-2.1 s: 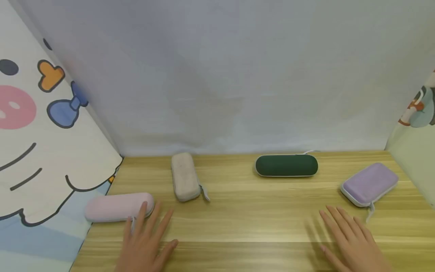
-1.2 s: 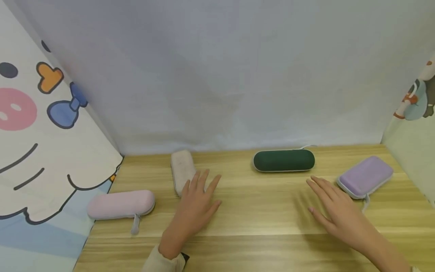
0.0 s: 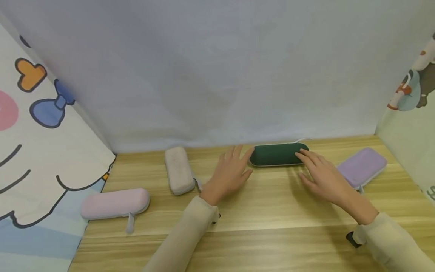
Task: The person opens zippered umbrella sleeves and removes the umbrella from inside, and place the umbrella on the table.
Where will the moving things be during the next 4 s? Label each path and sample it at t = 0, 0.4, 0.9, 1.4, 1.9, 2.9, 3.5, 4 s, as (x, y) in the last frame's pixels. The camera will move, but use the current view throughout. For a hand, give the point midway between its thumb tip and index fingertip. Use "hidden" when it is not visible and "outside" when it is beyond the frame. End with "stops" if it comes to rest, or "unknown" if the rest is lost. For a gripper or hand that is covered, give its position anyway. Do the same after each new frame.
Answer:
dark green zippered umbrella case: (279, 155) (279, 152) (278, 150) (275, 153) (269, 161) (256, 187) (247, 204) (244, 217)
left hand: (248, 158) (256, 154) (255, 152) (252, 153) (249, 159) (236, 187) (226, 205) (222, 217)
right hand: (290, 162) (287, 156) (286, 151) (283, 150) (279, 158) (268, 182) (260, 197) (255, 211)

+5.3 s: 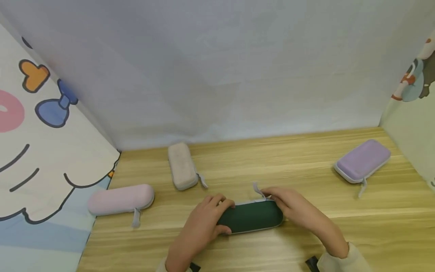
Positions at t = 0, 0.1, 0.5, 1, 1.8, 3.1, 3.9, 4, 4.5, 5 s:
dark green zippered umbrella case: (249, 217) (248, 217) (250, 216) (249, 217) (250, 215) (248, 214) (242, 209) stops
left hand: (230, 214) (230, 214) (230, 214) (230, 214) (232, 210) (237, 211) (231, 204) stops
right hand: (261, 191) (259, 191) (260, 191) (262, 192) (265, 195) (265, 196) (269, 194) (269, 194) (270, 197) (270, 200)

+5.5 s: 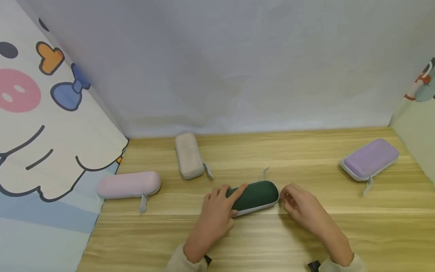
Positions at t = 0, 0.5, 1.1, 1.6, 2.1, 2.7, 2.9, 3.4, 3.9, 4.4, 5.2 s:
dark green zippered umbrella case: (249, 199) (250, 199) (250, 198) (251, 198) (253, 199) (252, 201) (253, 202) (252, 206) (251, 209) (252, 209) (255, 211)
left hand: (238, 194) (239, 194) (241, 195) (243, 195) (247, 196) (250, 198) (251, 197) (248, 197) (246, 198) (243, 208) (251, 223)
right hand: (276, 196) (276, 198) (272, 201) (268, 203) (265, 205) (263, 207) (263, 207) (263, 205) (260, 202) (263, 201) (264, 203)

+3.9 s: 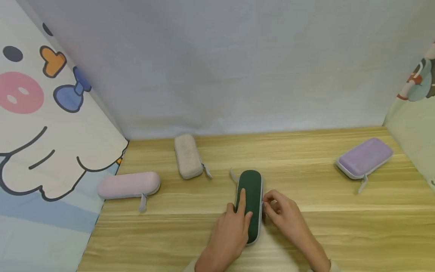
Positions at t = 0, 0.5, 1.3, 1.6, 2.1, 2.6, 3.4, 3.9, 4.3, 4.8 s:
dark green zippered umbrella case: (249, 207) (250, 208) (253, 210) (254, 210) (255, 211) (256, 209) (257, 202) stops
left hand: (244, 197) (241, 206) (249, 221) (253, 225) (255, 224) (257, 222) (259, 214) unknown
right hand: (258, 200) (260, 199) (262, 201) (262, 201) (263, 201) (264, 203) (269, 208) (271, 213) (273, 217) (273, 220)

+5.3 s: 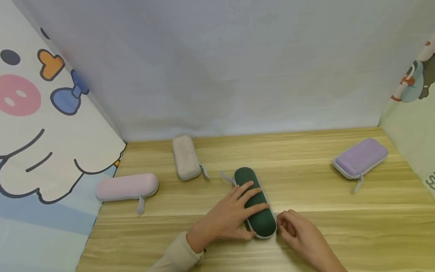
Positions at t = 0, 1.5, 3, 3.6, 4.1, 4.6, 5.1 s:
dark green zippered umbrella case: (256, 202) (252, 211) (251, 213) (251, 211) stops
left hand: (258, 214) (269, 214) (241, 208) (242, 206) stops
right hand: (272, 222) (283, 226) (283, 215) (283, 211) (283, 214) (280, 220) (275, 220)

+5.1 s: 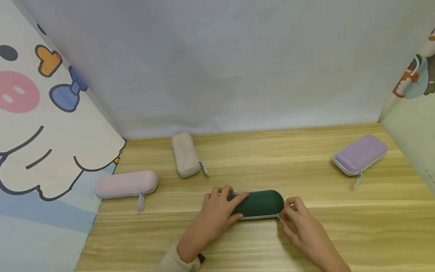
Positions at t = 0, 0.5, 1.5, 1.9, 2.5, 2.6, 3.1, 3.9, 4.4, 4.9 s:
dark green zippered umbrella case: (251, 206) (250, 203) (251, 201) (249, 200) (252, 200) (252, 200) (252, 199) (252, 199) (250, 194) (254, 196)
left hand: (243, 201) (243, 198) (241, 197) (236, 196) (236, 197) (236, 197) (237, 197) (237, 195) (235, 194) (238, 197)
right hand: (274, 216) (267, 215) (264, 213) (264, 213) (254, 215) (251, 217) (247, 218) (245, 212) (250, 201) (251, 193)

